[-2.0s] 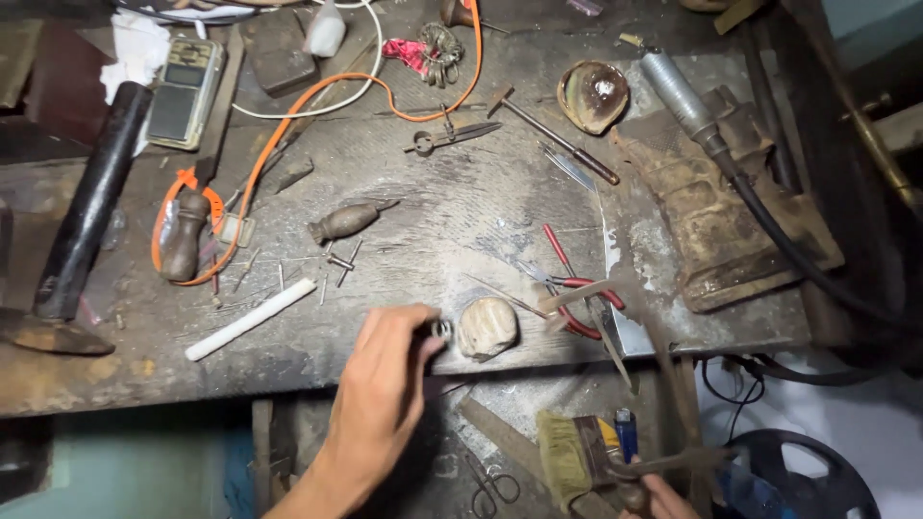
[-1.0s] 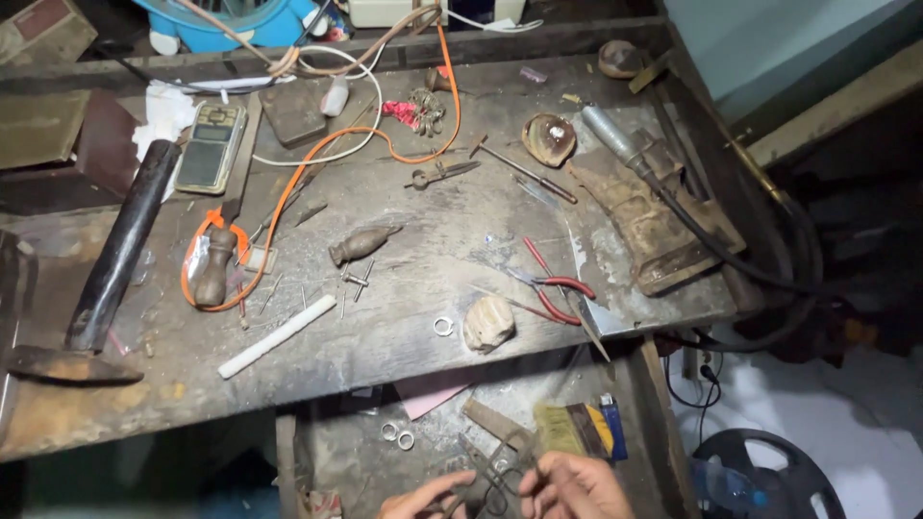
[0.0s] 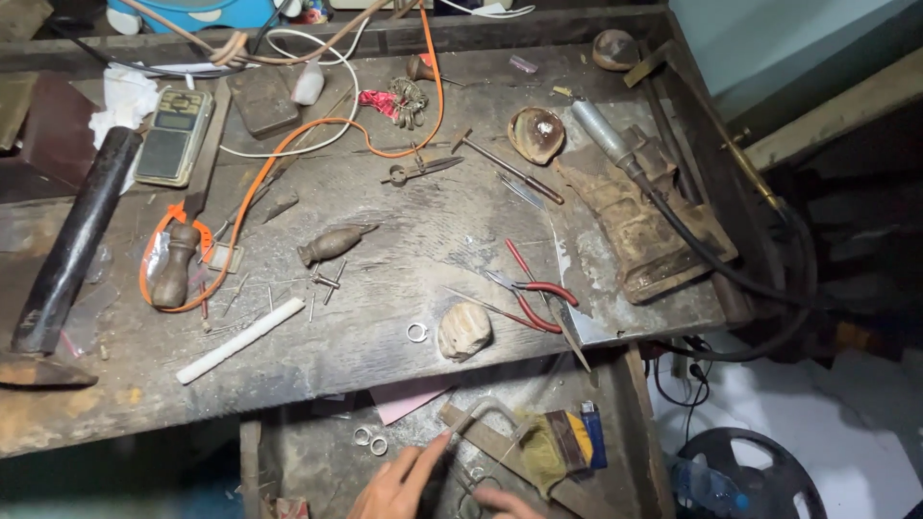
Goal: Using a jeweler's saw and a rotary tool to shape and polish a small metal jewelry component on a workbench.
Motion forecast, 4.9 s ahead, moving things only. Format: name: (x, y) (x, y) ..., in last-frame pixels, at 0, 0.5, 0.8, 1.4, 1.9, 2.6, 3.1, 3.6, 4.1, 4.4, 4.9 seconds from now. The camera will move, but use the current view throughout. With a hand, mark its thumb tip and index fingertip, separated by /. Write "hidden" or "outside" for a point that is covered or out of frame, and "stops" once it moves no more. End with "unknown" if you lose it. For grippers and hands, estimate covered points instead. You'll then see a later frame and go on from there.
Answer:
jeweler's saw: (461, 447) (465, 431) (462, 429) (474, 413) (474, 413) (474, 413) (474, 413) (474, 413) (474, 413) (474, 413) hidden
silver rotary tool handpiece: (601, 133) (601, 133) (601, 133) (616, 146) (475, 404) (479, 446) (500, 438) (507, 430) (492, 441) (501, 437) (509, 435)
red-handled pliers: (525, 297) (525, 297) (525, 297) (525, 297) (525, 297) (525, 297) (502, 281) (494, 254) (490, 240) stops
long file with red handle: (549, 304) (549, 304) (549, 304) (549, 304) (549, 304) (547, 291) (524, 261) (518, 231) stops
thin needle file: (489, 307) (489, 307) (489, 307) (489, 307) (489, 307) (489, 307) (478, 299) (473, 271) hidden hidden hidden
left hand: (462, 505)/(450, 431) (468, 476)/(454, 442) (466, 483)/(473, 452) (470, 402)/(464, 361) (450, 395)/(452, 372) (495, 447)/(473, 456) (505, 450)/(480, 463) (502, 452)/(474, 463) (503, 455)/(481, 462) (504, 459)/(482, 466) (507, 464)/(495, 461)

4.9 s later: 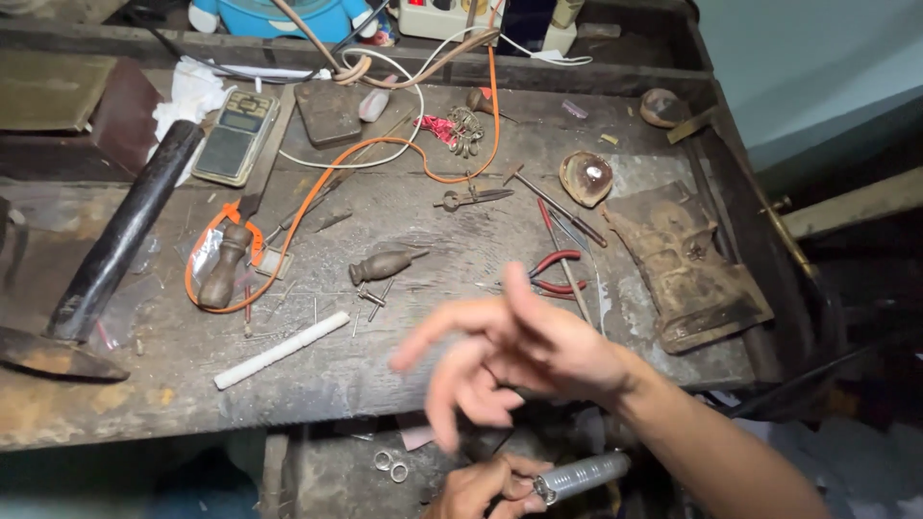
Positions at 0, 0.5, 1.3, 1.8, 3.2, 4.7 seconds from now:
silver rotary tool handpiece: (583, 474) (585, 472) (553, 414) (581, 421) (540, 412) (568, 410)
T-shaped chuck key: (374, 298) (374, 298) (485, 377) (575, 440) (534, 427) hidden
white stick: (283, 350) (283, 350) (283, 350) (283, 350) (283, 350) (280, 321)
left hand: (539, 502)/(525, 498) (543, 494)/(518, 499) (539, 433)/(521, 408) (538, 435)/(528, 417) (518, 420)/(510, 429) (324, 326)/(320, 313)
right hand: (507, 270)/(406, 386) (416, 331)/(401, 306) (461, 299)/(437, 276) (589, 452)/(586, 429) (553, 423)/(527, 415) (579, 446)/(543, 415)

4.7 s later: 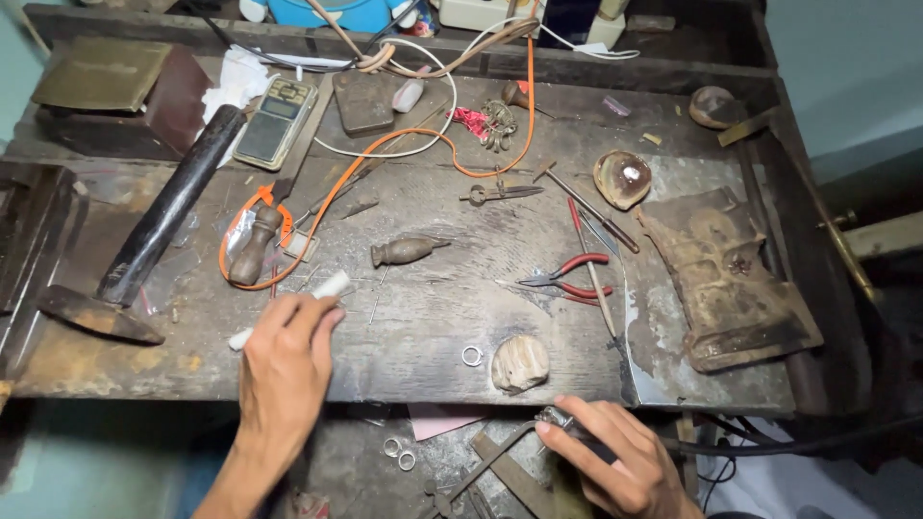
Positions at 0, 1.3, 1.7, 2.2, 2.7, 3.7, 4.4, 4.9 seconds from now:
silver rotary tool handpiece: (574, 430) (547, 383) (548, 393) stops
left hand: (338, 318)/(335, 305) (504, 381)/(499, 380) (502, 387)/(489, 388) (500, 386)/(487, 389) (506, 387)/(491, 395) (509, 384)/(503, 391) (517, 394)/(518, 391) (510, 393)/(508, 395)
right hand: (582, 469)/(547, 431) (558, 410)/(544, 371) (543, 426)/(544, 393) (569, 420)/(547, 384) (568, 425)/(528, 383) (541, 435)/(539, 395) (557, 428)/(542, 390) (549, 427)/(539, 399)

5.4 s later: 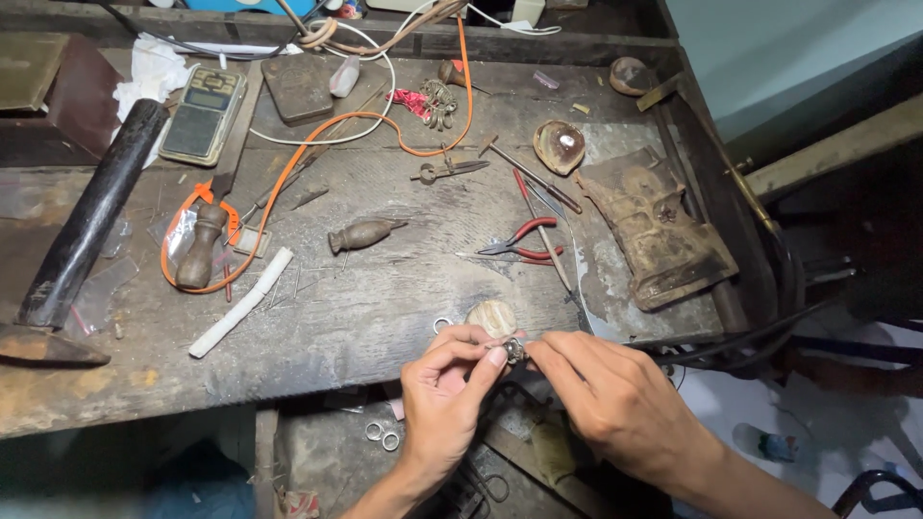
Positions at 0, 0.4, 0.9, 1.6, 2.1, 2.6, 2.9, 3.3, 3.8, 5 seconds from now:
silver rotary tool handpiece: (525, 350) (538, 355) (542, 371) (584, 390) (580, 388) (575, 386) (576, 387) (581, 387) (572, 384) (571, 393)
long file with red handle: (542, 232) (542, 232) (542, 232) (542, 232) (542, 232) (542, 232) (542, 232) (542, 232) (542, 232) (532, 203)
left hand: (499, 355)/(496, 360) (508, 367)/(498, 368) (520, 383)/(505, 387) (543, 402)/(530, 410) (543, 399)/(527, 408) (544, 397)/(530, 409) (548, 401)/(536, 411) (547, 395)/(535, 407) (537, 389)/(525, 407) (528, 396)/(518, 413)
right hand: (546, 369)/(529, 346) (540, 379)/(519, 352) (556, 387)/(559, 388) (589, 424)/(583, 403) (576, 428)/(574, 400) (576, 416)/(568, 408) (577, 411)/(568, 410) (573, 409)/(566, 412) (557, 403)/(560, 409) (531, 246)/(542, 255)

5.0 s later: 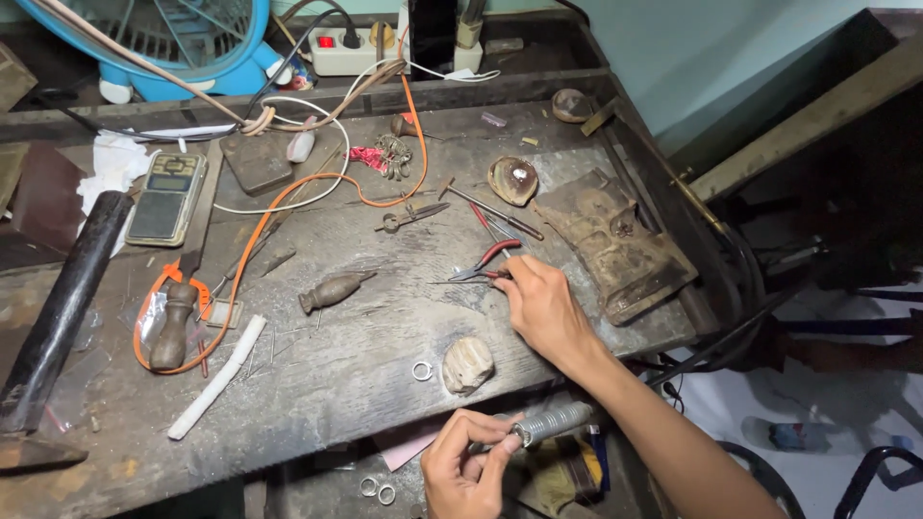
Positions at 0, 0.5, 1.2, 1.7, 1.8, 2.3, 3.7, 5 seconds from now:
silver rotary tool handpiece: (555, 422) (549, 413) (543, 411) (551, 402) (551, 402) (555, 421) stops
silver ring: (423, 371) (423, 371) (423, 371) (423, 371) (423, 371) (423, 371) hidden (401, 471)
red-handled pliers: (486, 265) (474, 231) stops
long file with red handle: (495, 239) (484, 223) (509, 241) stops
yellow-handled paintbrush: (562, 473) (562, 473) (562, 473) (562, 473) (562, 473) (566, 467) (521, 493) (479, 386)
left hand: (512, 433)/(504, 452) (509, 432)/(505, 448) (509, 432)/(498, 444) (476, 454)/(458, 430) (482, 489)/(451, 485) outside (434, 507)/(436, 503) (407, 480)/(400, 485)
right hand: (500, 280)/(511, 288) (478, 250)/(478, 233) (546, 454)/(533, 402) (553, 406)/(559, 401) (555, 408)/(557, 397) (555, 472)/(584, 414) (513, 514)/(530, 479) (525, 422)/(471, 393)

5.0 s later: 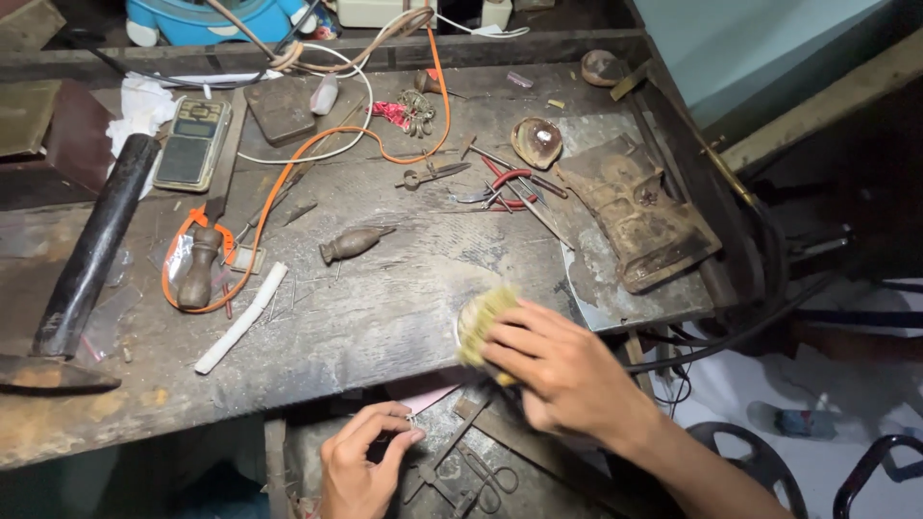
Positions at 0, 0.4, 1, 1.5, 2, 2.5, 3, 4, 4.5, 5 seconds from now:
silver ring: (411, 420) (392, 409) (384, 405) (380, 407) (376, 407) (377, 407) (382, 410) (405, 429) (406, 420) (421, 431)
yellow-handled paintbrush: (493, 334) (537, 342) (508, 367) (492, 318) (457, 313) (429, 309) (404, 305) (387, 357) (459, 392) (503, 420)
left hand: (417, 428)/(410, 432) (404, 420)/(384, 392) (393, 415)/(374, 396) (392, 414)/(372, 398) (388, 412)/(369, 397) (385, 414)/(369, 397) (393, 414)/(380, 399) (424, 433)/(405, 434) (414, 431)/(408, 434) (430, 437)/(423, 449)
right hand: (535, 376)/(484, 345) (555, 373)/(526, 352) (521, 413)/(483, 377) (524, 331)/(499, 291) (445, 305)/(414, 269) (481, 373)/(419, 320) (422, 336)/(387, 295) (419, 370)/(398, 367) (511, 414)/(458, 381) (502, 449)/(512, 414)

